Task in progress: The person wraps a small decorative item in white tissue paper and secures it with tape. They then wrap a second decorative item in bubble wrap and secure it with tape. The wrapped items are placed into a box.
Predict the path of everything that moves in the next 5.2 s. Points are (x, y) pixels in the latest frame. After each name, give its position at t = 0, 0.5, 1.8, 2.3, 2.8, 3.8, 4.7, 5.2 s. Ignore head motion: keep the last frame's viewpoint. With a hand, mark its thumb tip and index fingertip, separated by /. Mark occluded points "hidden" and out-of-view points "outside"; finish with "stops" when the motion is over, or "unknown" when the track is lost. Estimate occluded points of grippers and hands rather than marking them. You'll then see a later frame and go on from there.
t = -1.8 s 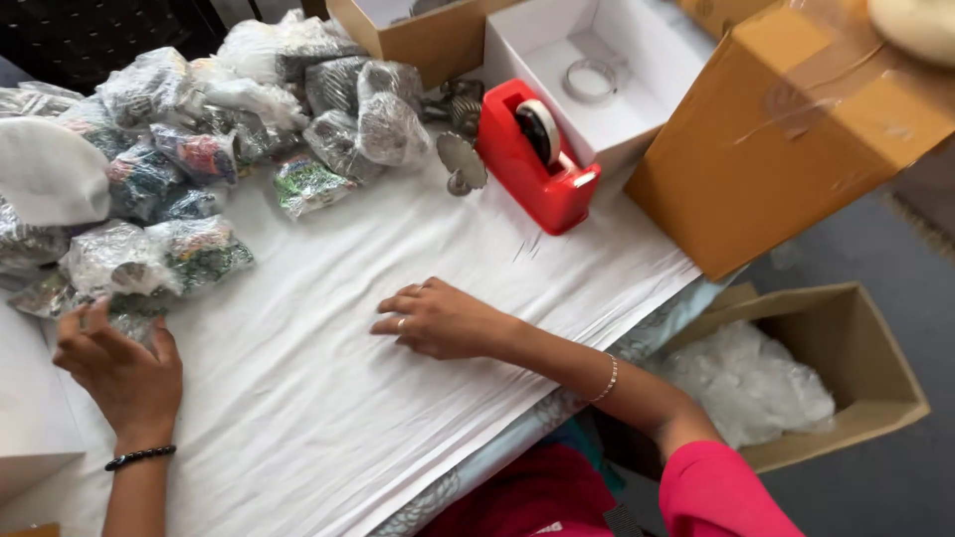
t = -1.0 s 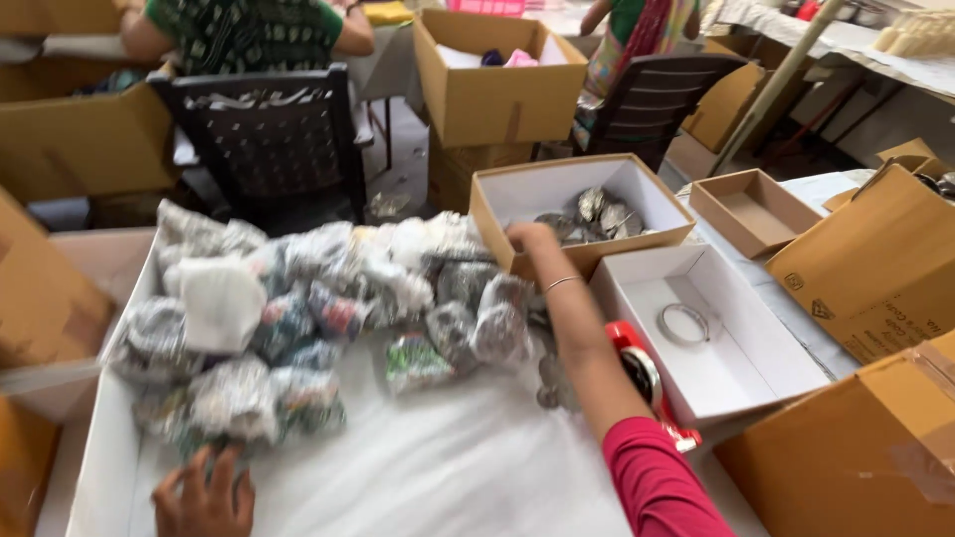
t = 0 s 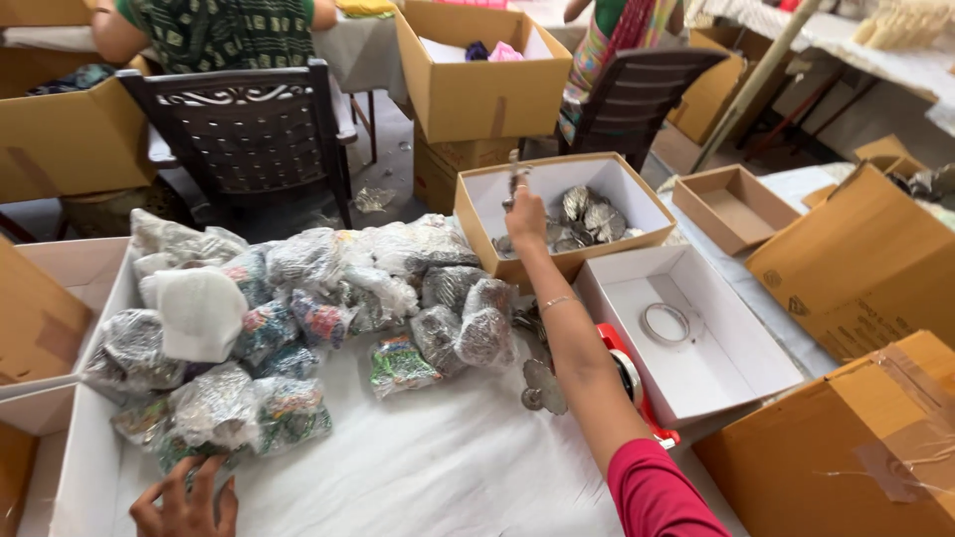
silver leaf-shaped metal ornament: (515, 179) (425, 427) (419, 510) stops
silver leaf-shaped metal ornament: hidden hidden (511, 258) (528, 196) (544, 336) stops
silver leaf-shaped metal ornament: hidden hidden hidden hidden hidden (547, 274) (523, 472) (523, 472)
left hand: (225, 488)/(217, 459) (221, 494)/(209, 471) (207, 493)/(199, 462) (209, 494)/(201, 466) (210, 498)/(201, 469) (210, 507)/(198, 478) (199, 529)/(189, 515) (196, 526)/(190, 510)
right hand: (516, 205)/(518, 179) (450, 467)/(426, 443) (520, 258)/(514, 252) (542, 185)/(537, 190) (504, 233)/(508, 232) (549, 256)/(541, 248) outside outside

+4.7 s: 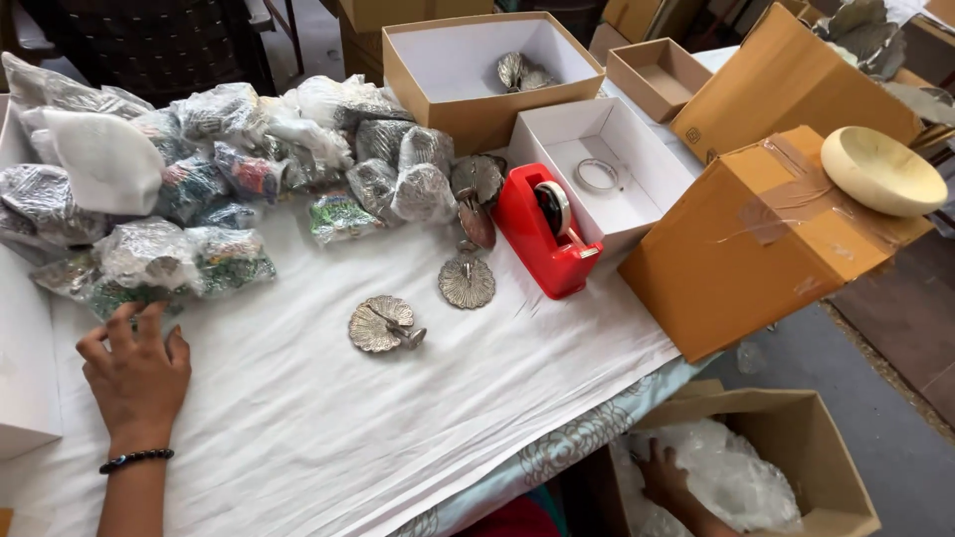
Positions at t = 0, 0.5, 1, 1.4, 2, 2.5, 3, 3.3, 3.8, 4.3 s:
clear bubble wrap sheet: hidden (746, 444) (771, 452) (785, 479) (540, 311) (353, 307) (337, 320) (353, 317) (336, 291) (324, 311)
right hand: (638, 483)/(633, 446) (738, 415)/(739, 396) (766, 422)/(767, 419) (786, 429)/(766, 421) (808, 472)/(825, 481) (411, 329)/(403, 279) (372, 259)/(350, 268) (388, 244)/(370, 257) (381, 264)/(384, 259) (342, 318)/(330, 247)

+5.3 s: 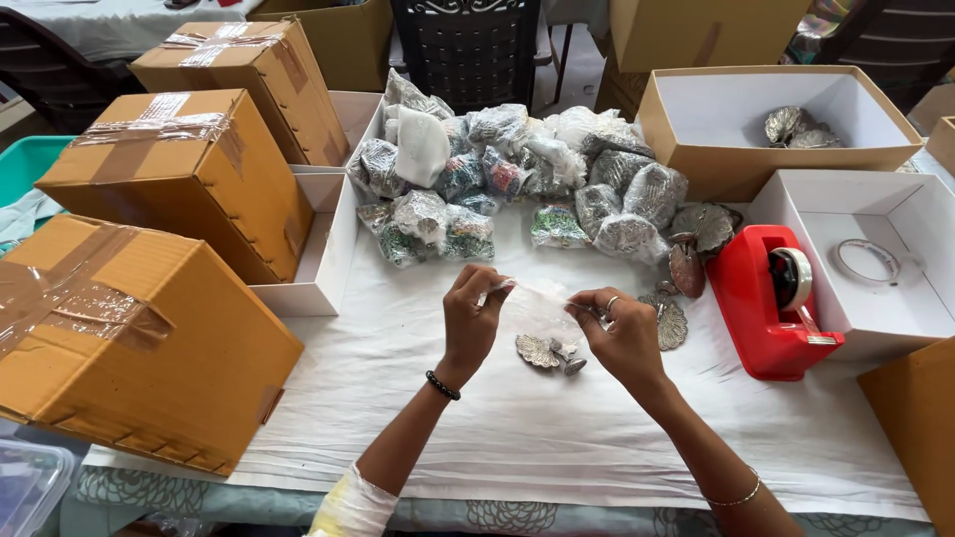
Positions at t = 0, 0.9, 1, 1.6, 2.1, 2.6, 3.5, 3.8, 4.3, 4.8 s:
silver leaf-shaped metal ornament: (543, 352) (543, 352) (543, 352) (543, 352) (543, 352) (543, 352) (572, 320) (624, 274) (569, 355) (560, 353)
clear bubble wrap sheet: (537, 309) (549, 342) (546, 347) (562, 350) (544, 302) (536, 301) (543, 325) (579, 362) (566, 359) (566, 371)
left hand: (505, 281)/(500, 283) (457, 352)/(481, 354) (460, 342)/(482, 342) (531, 317)/(529, 303) (481, 280)/(474, 269) (525, 323)/(529, 300) (564, 378)/(589, 374) (576, 417)/(589, 419) (545, 363)/(536, 309) (526, 384)/(530, 305)
right hand: (574, 307)/(574, 298) (627, 347)/(619, 366) (630, 358)/(619, 377) (580, 350)/(584, 319) (609, 310)/(613, 308) (617, 312)/(628, 283) (605, 317)/(586, 315) (638, 286)/(615, 280) (583, 335)/(571, 328) (571, 344)/(560, 318)

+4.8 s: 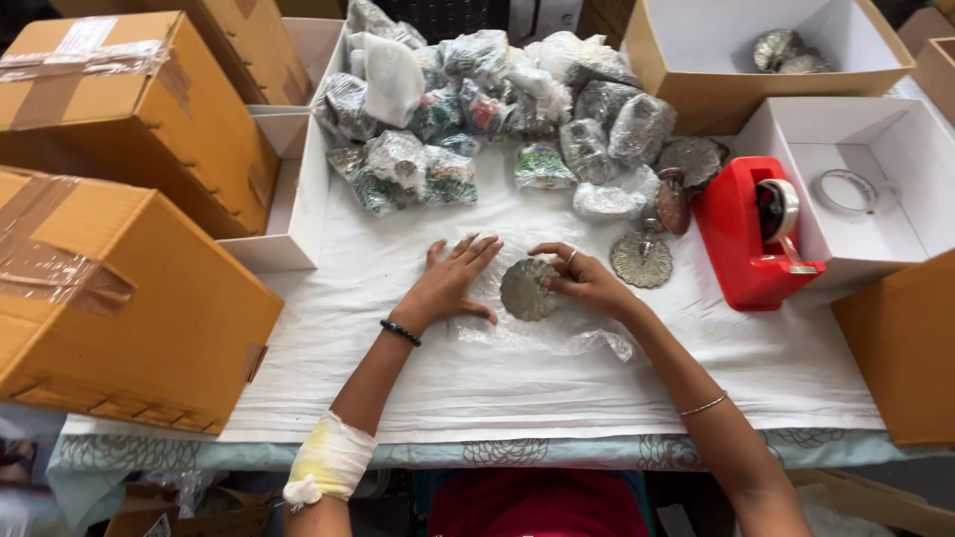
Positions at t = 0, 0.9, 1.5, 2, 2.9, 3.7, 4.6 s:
silver leaf-shaped metal ornament: (530, 289) (532, 281) (532, 281) (537, 276) (537, 270) (542, 279) (523, 268)
clear bubble wrap sheet: (537, 307) (529, 288) (545, 316) (544, 314) (547, 288) (553, 286) (529, 274)
left hand: (498, 322)/(500, 243) (467, 211)/(465, 210) (524, 312)/(518, 300) (523, 312)/(535, 298) (524, 295)/(534, 292) (533, 270)/(516, 263) (510, 266)/(526, 258)
right hand: (542, 280)/(531, 255) (558, 224)/(564, 211) (581, 307)/(569, 307) (590, 309)/(574, 307) (589, 310)/(586, 289) (589, 261)/(595, 278) (845, 235)/(841, 229)

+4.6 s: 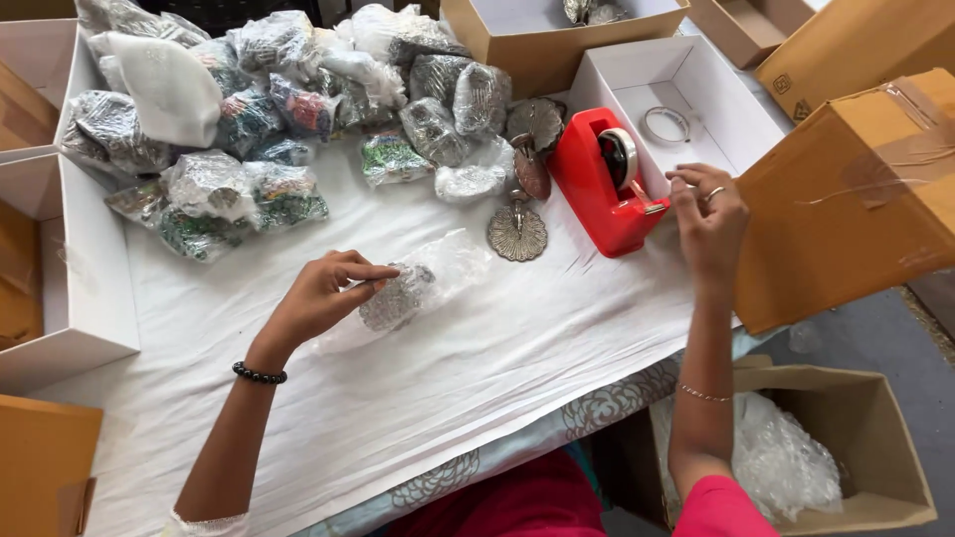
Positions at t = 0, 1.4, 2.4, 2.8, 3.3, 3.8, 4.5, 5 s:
silver leaf-shaped metal ornament: (394, 295) (403, 295) (404, 294) (403, 296) (423, 283) (434, 285) (424, 271) (425, 279)
clear bubble wrap sheet: (406, 292) (411, 294) (411, 292) (413, 296) (417, 281) (417, 263) (438, 288) (425, 292)
left hand: (382, 290)/(398, 276) (386, 276)/(372, 230) (400, 289)/(361, 217) (412, 302)/(393, 247) (378, 283)/(378, 267) (360, 283)/(385, 253) (402, 294)/(398, 243) (410, 278)/(424, 240)
right hand: (673, 184)/(668, 178) (415, 326)/(417, 321) (409, 278)/(405, 268) (429, 298)/(425, 284) (445, 278)/(446, 266) (429, 261)/(422, 268) (472, 275)/(460, 266) (490, 348)/(485, 321)

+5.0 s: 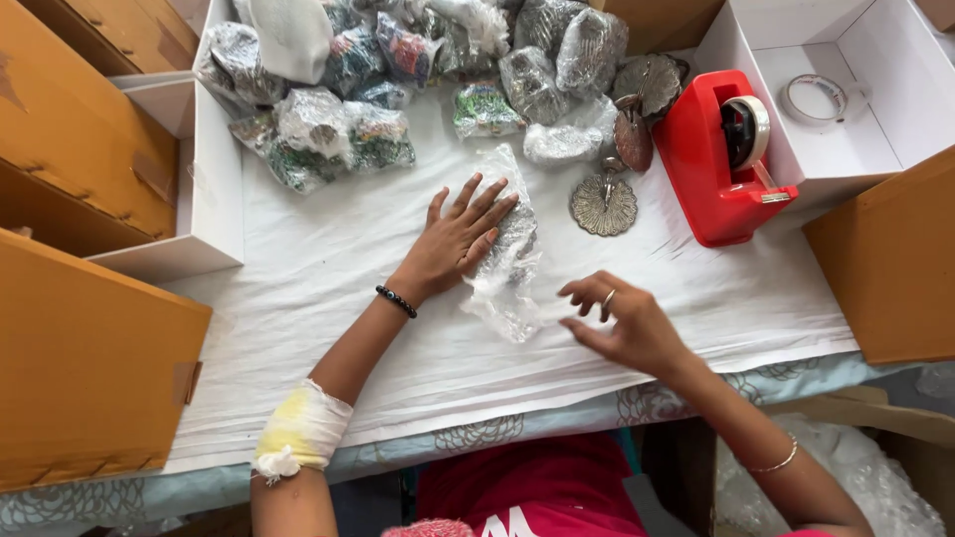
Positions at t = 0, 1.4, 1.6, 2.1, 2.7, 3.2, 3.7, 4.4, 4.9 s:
silver leaf-shaped metal ornament: (507, 239) (513, 221) (510, 224) (510, 222) (510, 230) (524, 225) (515, 228) (518, 226) (526, 238)
clear bubble wrap sheet: (506, 251) (511, 245) (510, 237) (512, 249) (517, 253) (528, 240) (519, 234) (519, 215) (523, 218)
left hand: (493, 234)/(514, 196) (500, 235)/(512, 190) (499, 234)/(510, 189) (492, 273)/(515, 234) (476, 300)/(520, 266) (512, 293)/(527, 272) (519, 298)/(525, 290) (513, 266)/(510, 249) (521, 252)/(513, 244)
right hand: (563, 322)/(563, 292) (516, 309)/(488, 301) (517, 326)/(506, 317) (572, 354)/(530, 331) (565, 292)/(534, 284) (570, 281)/(556, 271) (556, 317)/(535, 284) (546, 253)/(541, 255) (545, 243)/(542, 241)

